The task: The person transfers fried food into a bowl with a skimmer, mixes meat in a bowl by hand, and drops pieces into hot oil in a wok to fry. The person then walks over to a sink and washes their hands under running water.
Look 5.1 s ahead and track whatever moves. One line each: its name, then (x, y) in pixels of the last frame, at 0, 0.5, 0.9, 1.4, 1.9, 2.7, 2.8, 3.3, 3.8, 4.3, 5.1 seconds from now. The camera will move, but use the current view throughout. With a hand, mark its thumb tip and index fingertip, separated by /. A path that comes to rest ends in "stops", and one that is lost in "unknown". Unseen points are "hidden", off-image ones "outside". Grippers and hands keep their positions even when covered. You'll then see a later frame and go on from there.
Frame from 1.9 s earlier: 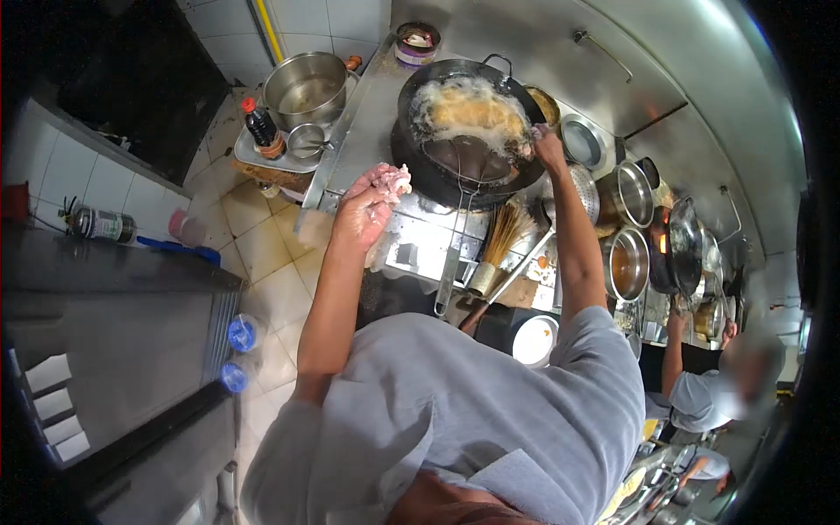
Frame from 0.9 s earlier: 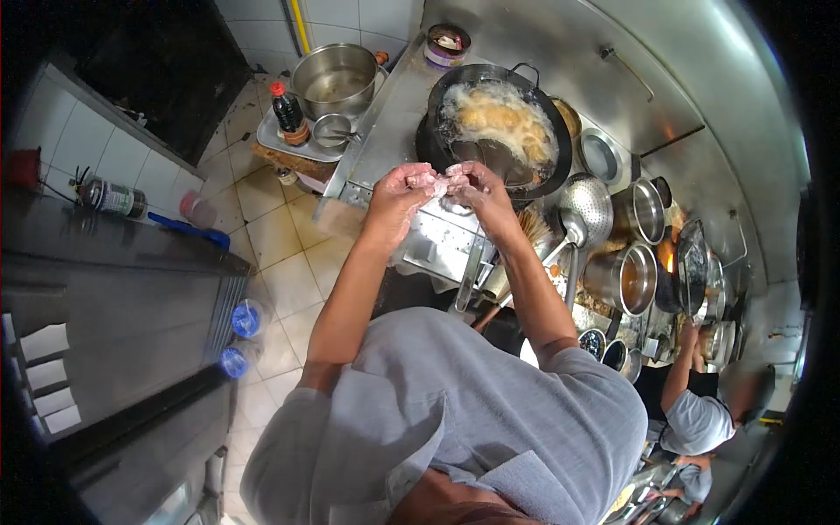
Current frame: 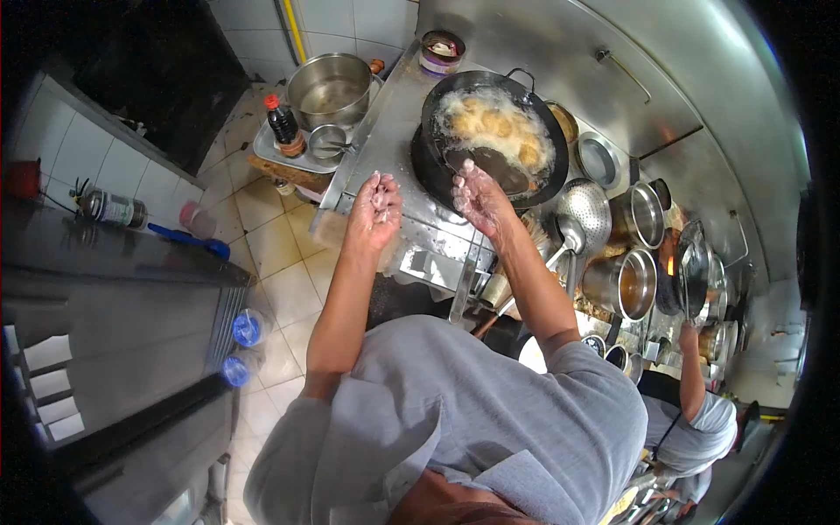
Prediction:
flour-coated meat piece: (463, 194) (432, 130) (444, 90) hidden hidden hidden hidden hidden hidden hidden hidden
left hand: (378, 177)/(383, 180) (334, 184)/(341, 211) (354, 199)/(357, 192) (433, 187)/(433, 161) (332, 207)/(337, 198) (292, 291)/(292, 284) (289, 296)/(289, 288) (237, 370)/(237, 365) (236, 483)/(236, 478) (262, 523)/(261, 518) outside
right hand: (472, 162)/(464, 171) (428, 126)/(442, 134) (435, 88)/(447, 77) (442, 164)/(415, 176) (531, 168)/(523, 183) (521, 127)/(520, 118) (486, 139)/(483, 123) (283, 273)/(278, 265) (229, 355)/(234, 353) (223, 376)/(226, 373) (211, 415)/(211, 413)

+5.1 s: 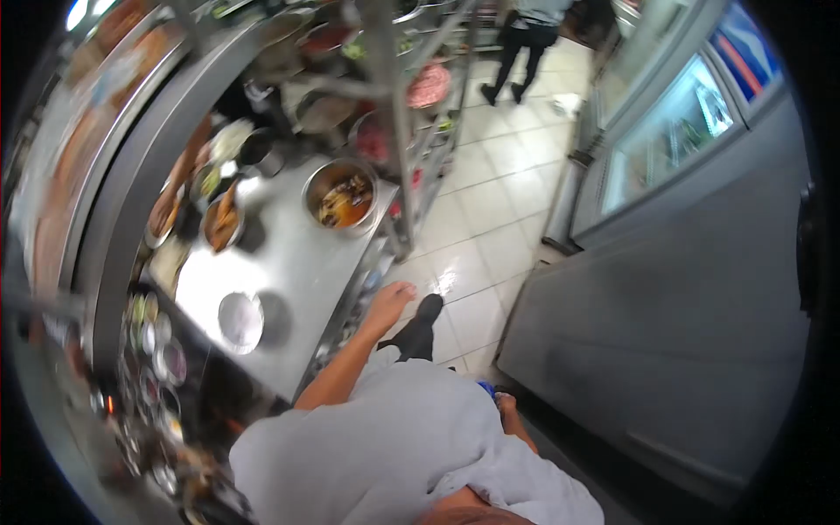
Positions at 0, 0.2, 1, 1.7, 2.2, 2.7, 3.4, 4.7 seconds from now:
left hand: (411, 290)/(413, 289) (458, 229)/(460, 232) (522, 100)/(523, 104) (554, 24)/(555, 28) (555, 16)/(555, 19) outside/(546, 2) outside outside
right hand: (497, 391)/(494, 394) (514, 371)/(510, 373) (563, 226)/(562, 227) (585, 168)/(586, 170) (589, 118)/(588, 120) (589, 83)/(589, 86) (587, 61)/(588, 63) (593, 30)/(592, 31)

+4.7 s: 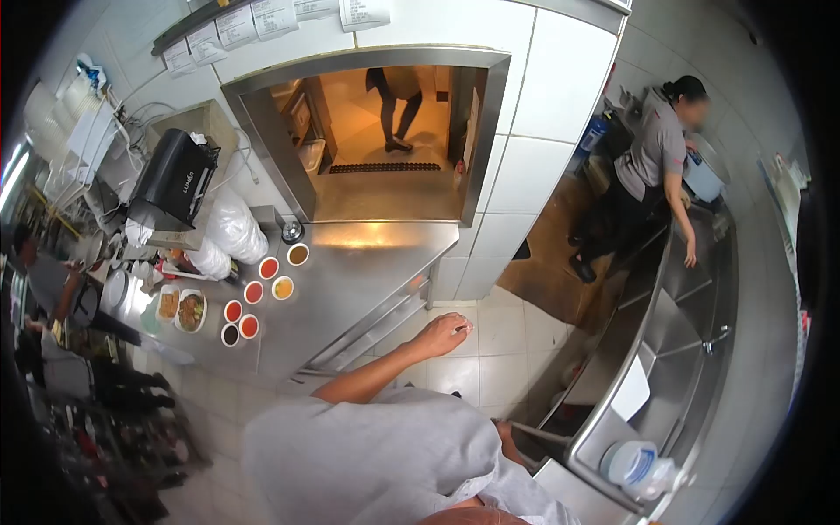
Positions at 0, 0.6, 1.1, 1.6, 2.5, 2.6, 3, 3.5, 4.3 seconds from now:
left hand: (468, 332)/(469, 329) (539, 294)/(540, 293) (593, 310)/(593, 311) (615, 301)/(614, 301) (610, 310)/(607, 311) (621, 318)/(618, 319) (658, 340)/(657, 341) (707, 326)/(706, 329) (704, 336)/(701, 348)
right hand: (500, 415)/(494, 417) (535, 373)/(531, 372) (570, 356)/(571, 349) (602, 341)/(598, 340) (618, 329)/(611, 328) (629, 335)/(624, 334) (657, 362)/(658, 358) (705, 340)/(706, 336) (704, 337)/(700, 333)

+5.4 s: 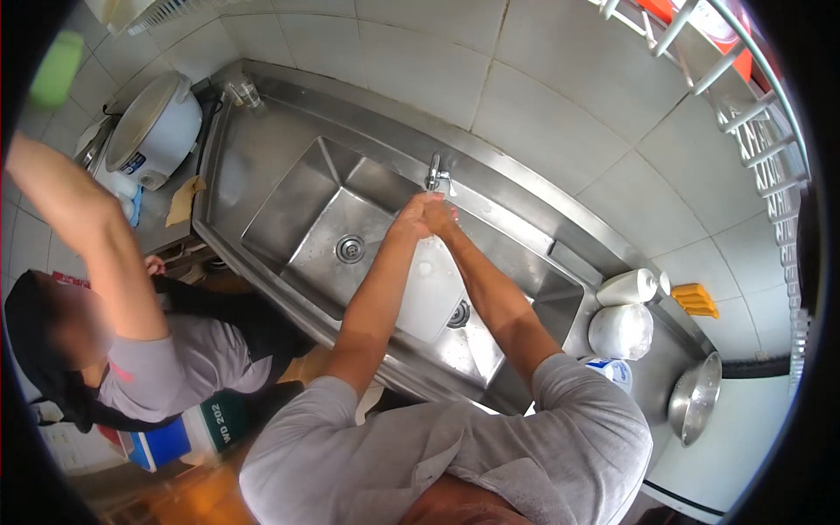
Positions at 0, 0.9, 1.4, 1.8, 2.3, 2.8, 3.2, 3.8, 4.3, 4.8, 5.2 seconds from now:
left hand: (440, 195)/(442, 196) (409, 195)/(425, 191) (440, 201)/(425, 186) (426, 184)/(429, 185) (414, 182)/(427, 178) (431, 191)/(431, 188) (426, 183)/(438, 187) (423, 186)/(437, 185) (429, 196)/(428, 199) (420, 207)/(425, 210) (426, 216)/(429, 224)
right hand: (414, 209)/(415, 201) (430, 193)/(425, 194) (422, 194)/(419, 191) (436, 198)/(434, 187) (420, 206)/(433, 187) (419, 190)/(423, 180) (423, 197)/(426, 182) (436, 191)/(429, 187) (430, 191)/(425, 189) (458, 193)/(453, 191) (460, 189)/(455, 189)

